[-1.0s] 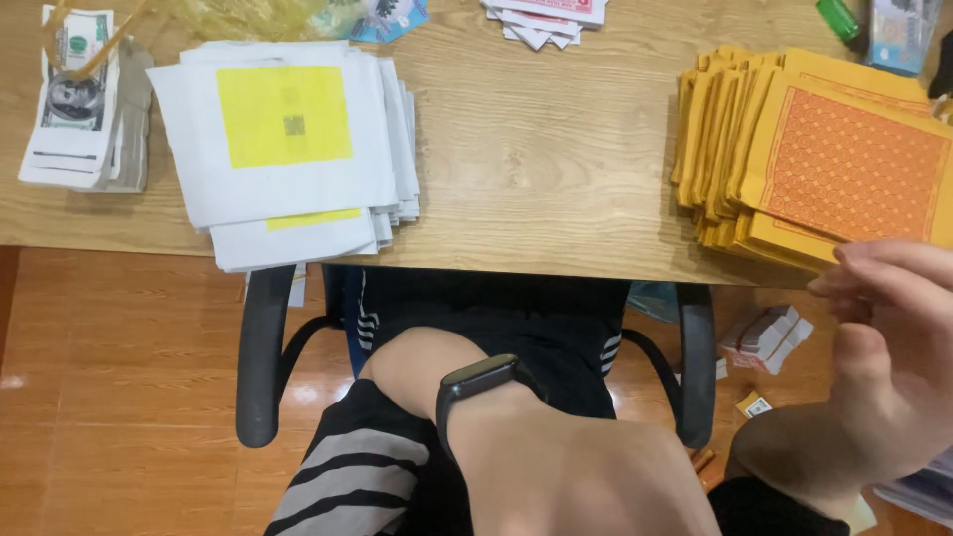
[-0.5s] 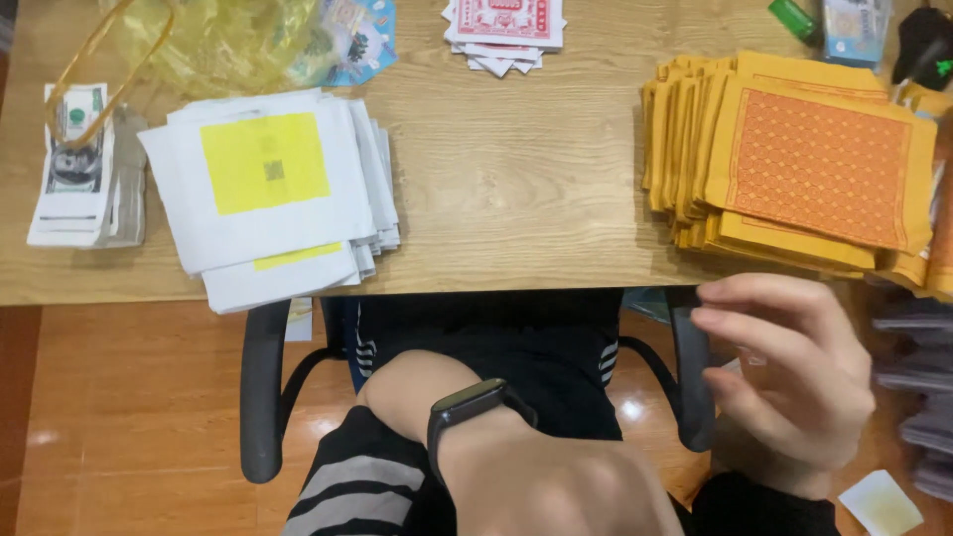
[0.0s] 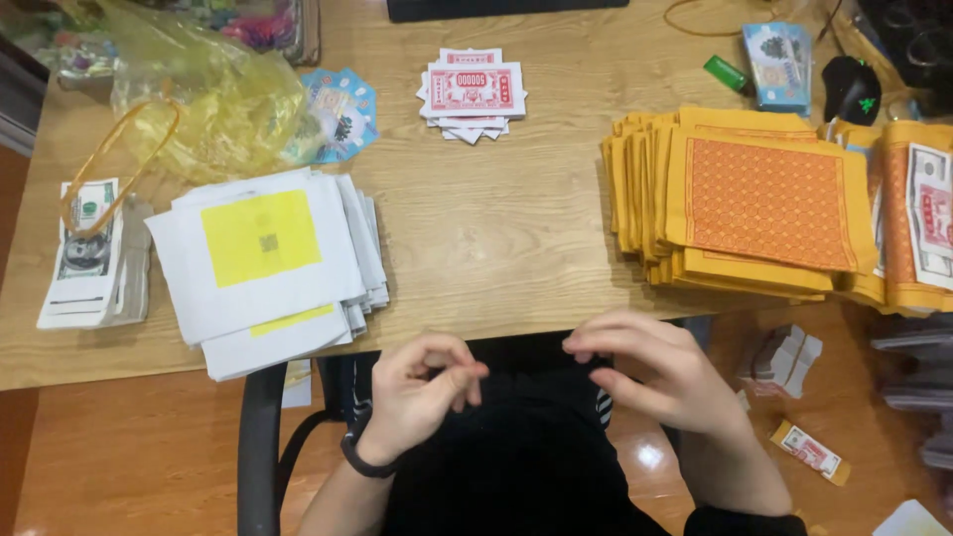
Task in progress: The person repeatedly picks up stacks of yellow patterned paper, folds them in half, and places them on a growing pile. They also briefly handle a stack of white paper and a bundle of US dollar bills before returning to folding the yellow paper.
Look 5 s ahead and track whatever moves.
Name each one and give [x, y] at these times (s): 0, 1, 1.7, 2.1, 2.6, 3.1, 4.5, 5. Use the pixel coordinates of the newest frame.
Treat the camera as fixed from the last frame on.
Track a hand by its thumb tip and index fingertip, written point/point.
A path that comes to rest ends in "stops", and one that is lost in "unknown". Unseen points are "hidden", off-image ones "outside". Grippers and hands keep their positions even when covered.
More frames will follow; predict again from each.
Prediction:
yellow paper sheet with orange pattern: [767, 201] [762, 192] [657, 191] [484, 251] [581, 212] [774, 195] [741, 184] [698, 186]
left hand: [481, 366]/[469, 365] [487, 333]/[478, 321] [521, 331]/[528, 306] [453, 253]/[437, 228] [511, 228]/[500, 183] [737, 130]/[767, 122] [757, 237]/[755, 234] unknown
right hand: [592, 374]/[572, 349] [750, 268]/[728, 219] [671, 215]/[662, 189] [468, 284]/[460, 271] [615, 218]/[635, 185] [801, 243]/[811, 259] [690, 344]/[657, 337] unknown

